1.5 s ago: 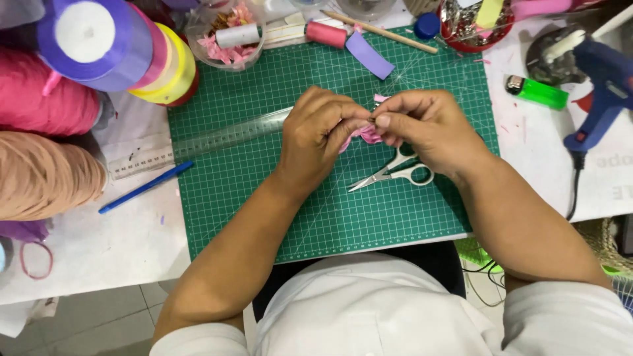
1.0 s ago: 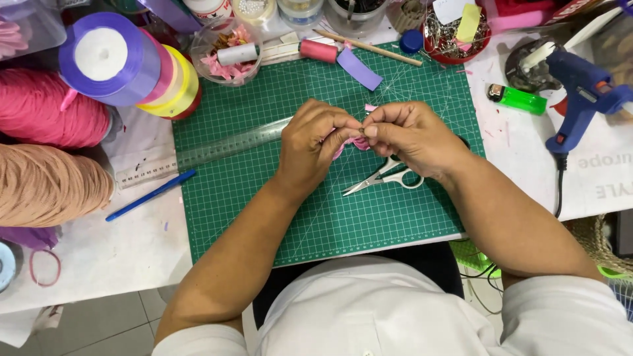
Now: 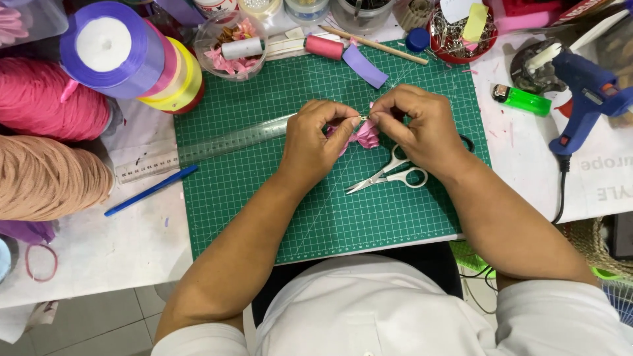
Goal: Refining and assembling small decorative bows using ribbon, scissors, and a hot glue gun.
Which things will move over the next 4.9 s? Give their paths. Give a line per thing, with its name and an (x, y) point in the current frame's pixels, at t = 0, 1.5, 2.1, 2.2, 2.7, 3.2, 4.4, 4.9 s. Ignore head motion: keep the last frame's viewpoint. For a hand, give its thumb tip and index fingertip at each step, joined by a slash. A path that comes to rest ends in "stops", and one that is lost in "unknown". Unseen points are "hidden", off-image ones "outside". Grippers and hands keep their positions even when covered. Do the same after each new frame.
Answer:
pink ribbon bow: (359, 136) (353, 137) (358, 117) (359, 114) (355, 109) (352, 105) (362, 110) (362, 110)
small metal brooch pin: (363, 119) hidden (407, 94) stops
blue hot glue gun: (587, 93) (587, 93) (587, 93) (587, 93) (592, 91) (512, 159) (419, 156) (420, 157)
left hand: (358, 119)/(358, 117) (357, 149)/(340, 112) (355, 126)/(345, 130) (356, 121)/(346, 123) (351, 120)/(354, 107) (347, 115)/(346, 93) (356, 120)/(349, 98) (355, 121)/(350, 98)
right hand: (373, 113)/(371, 113) (413, 89)/(410, 87) (524, 97)/(512, 92) (557, 134)/(548, 127) (562, 108)/(573, 104) (491, 177)/(491, 157) (409, 176)/(411, 186) (413, 174)/(416, 185)

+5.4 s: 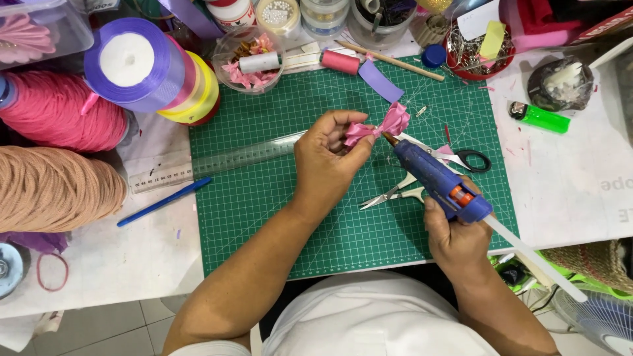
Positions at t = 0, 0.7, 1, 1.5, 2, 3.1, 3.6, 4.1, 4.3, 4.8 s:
pink ribbon bow: (377, 130) (378, 130) (378, 130) (379, 130) (379, 130) (372, 123) (353, 112) (340, 102) (353, 110) (347, 107)
blue hot glue gun: (442, 181) (437, 184) (444, 182) (437, 184) (445, 183) (455, 186) outside (598, 115) stops
left hand: (372, 139)/(367, 118) (371, 140)/(366, 119) (372, 139)/(366, 119) (372, 140)/(366, 120) (371, 139)/(366, 118) (366, 133)/(359, 111) (348, 120)/(337, 99) (332, 110)/(321, 88) (347, 119)/(335, 95) (341, 116)/(329, 92)
right hand: (432, 196)/(435, 205) (427, 196)/(434, 203) (433, 199)/(437, 208) (428, 194)/(434, 203) (433, 196)/(436, 204) (440, 203)/(445, 210) (621, 132)/outside (591, 165)/(597, 201) (560, 137)/(574, 97) (448, 140)/(438, 139)

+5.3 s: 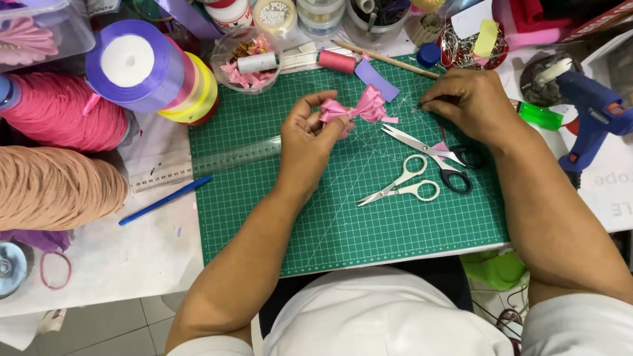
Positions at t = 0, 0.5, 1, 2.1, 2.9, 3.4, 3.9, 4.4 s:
pink ribbon bow: (353, 112) (361, 120) (366, 126) stops
small metal brooch pin: (418, 107) (398, 117) (372, 129) stops
left hand: (348, 120)/(338, 96) (353, 127)/(345, 100) (360, 136)/(352, 104) (366, 139)/(355, 105) (365, 132)/(353, 103) (366, 131)/(351, 100) stops
right hand: (421, 108)/(420, 101) (389, 111)/(399, 107) (383, 124)/(382, 126) (384, 123)/(384, 129) (384, 121)/(383, 125) (382, 119)/(384, 124) stops

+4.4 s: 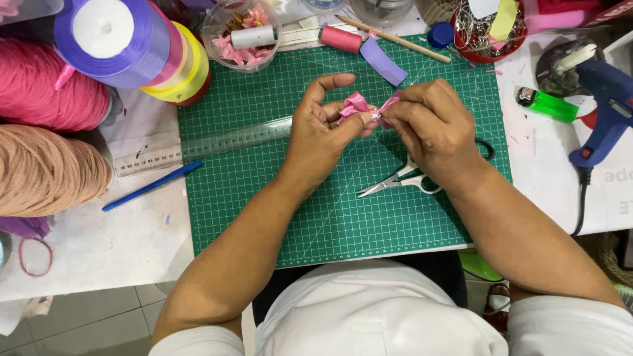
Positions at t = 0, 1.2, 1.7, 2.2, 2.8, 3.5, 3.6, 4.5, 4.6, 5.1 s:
pink ribbon bow: (371, 111) (366, 109) (364, 133) (361, 140) (359, 145) (359, 146) (359, 146) (365, 140) stops
small metal brooch pin: (376, 115) (367, 110) (366, 132) (361, 139) stops
left hand: (372, 116)/(352, 79) (358, 110)/(350, 89) (352, 134)/(351, 115) (339, 136)/(342, 130) (347, 145)/(349, 147) (350, 147)/(351, 152) (350, 147)/(352, 152) (347, 132)/(351, 144) (347, 120)/(355, 120) (351, 113)/(352, 101)
right hand: (384, 106)/(387, 110) (378, 127)/(379, 91) (385, 134)/(378, 120) (384, 133)/(378, 124) (371, 136)/(367, 132) (370, 134)/(370, 135) (370, 134)/(369, 135) (411, 109)/(412, 99) (410, 111)/(411, 102) (405, 103)/(405, 102)

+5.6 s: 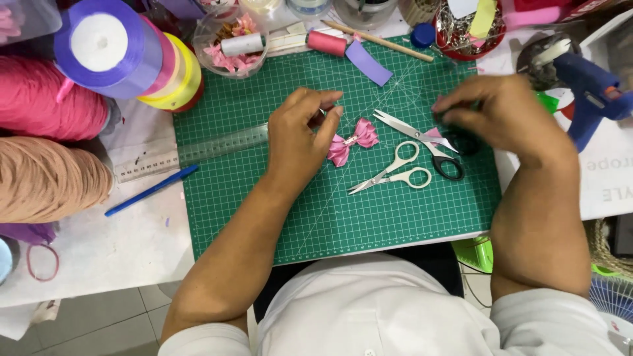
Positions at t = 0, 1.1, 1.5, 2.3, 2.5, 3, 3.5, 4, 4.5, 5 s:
purple ribbon strip: (368, 63) (368, 63) (368, 63) (368, 63) (368, 63) (370, 76) (359, 66) (358, 63) (392, 98) (388, 89)
square pink ribbon scrap: (433, 134) (406, 157) (417, 153) (426, 182) (403, 160) (322, 80) hidden hidden hidden hidden
left hand: (340, 109)/(342, 96) (397, 148)/(391, 121) (407, 153)/(394, 116) (429, 181)/(430, 176) (417, 156)/(430, 151) (335, 73)/(335, 49) (358, 76)/(361, 77) (357, 73)/(359, 78) (388, 107)/(388, 113) (383, 102)/(388, 99)
right hand: (443, 118)/(434, 109) (419, 153)/(420, 157) (435, 158)/(426, 146) (474, 140)/(464, 137) (441, 103)/(431, 81) (394, 79)/(393, 77) (443, 96)/(444, 79) (534, 87)/(462, 97) (449, 106)/(446, 94) (433, 82)/(435, 63)

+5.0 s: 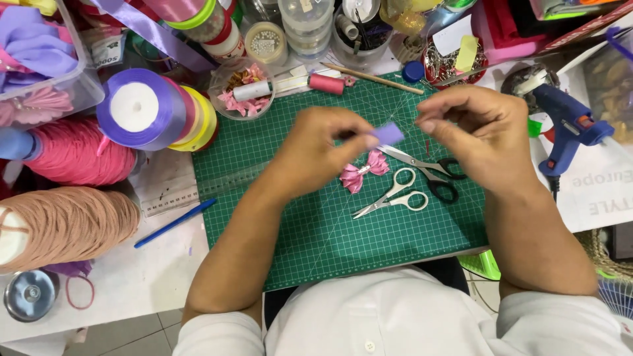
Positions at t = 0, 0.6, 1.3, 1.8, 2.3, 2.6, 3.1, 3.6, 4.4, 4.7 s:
black-handled scissors: (423, 166) (426, 166) (441, 157) (456, 152) (432, 183) (416, 188) (406, 187) stops
purple ribbon strip: (382, 135) (293, 95) (329, 111) (336, 118) (351, 132) (363, 135) (367, 137) stops
left hand: (378, 144)/(383, 140) (290, 96)/(288, 103) (333, 108)/(331, 116) (343, 115)/(343, 120) (359, 126)/(360, 130) (369, 131)/(372, 134) (370, 139)/(373, 140) (374, 138)/(378, 140) (372, 137)/(375, 140) (369, 140)/(374, 135)
right hand: (421, 123)/(422, 108) (448, 186)/(451, 167) (467, 173)/(470, 146) (476, 175)/(491, 152) (440, 203)/(428, 190) (422, 224)/(412, 208) (409, 221)/(406, 211) (407, 216)/(407, 210) (404, 213)/(409, 211) (405, 214)/(412, 213)

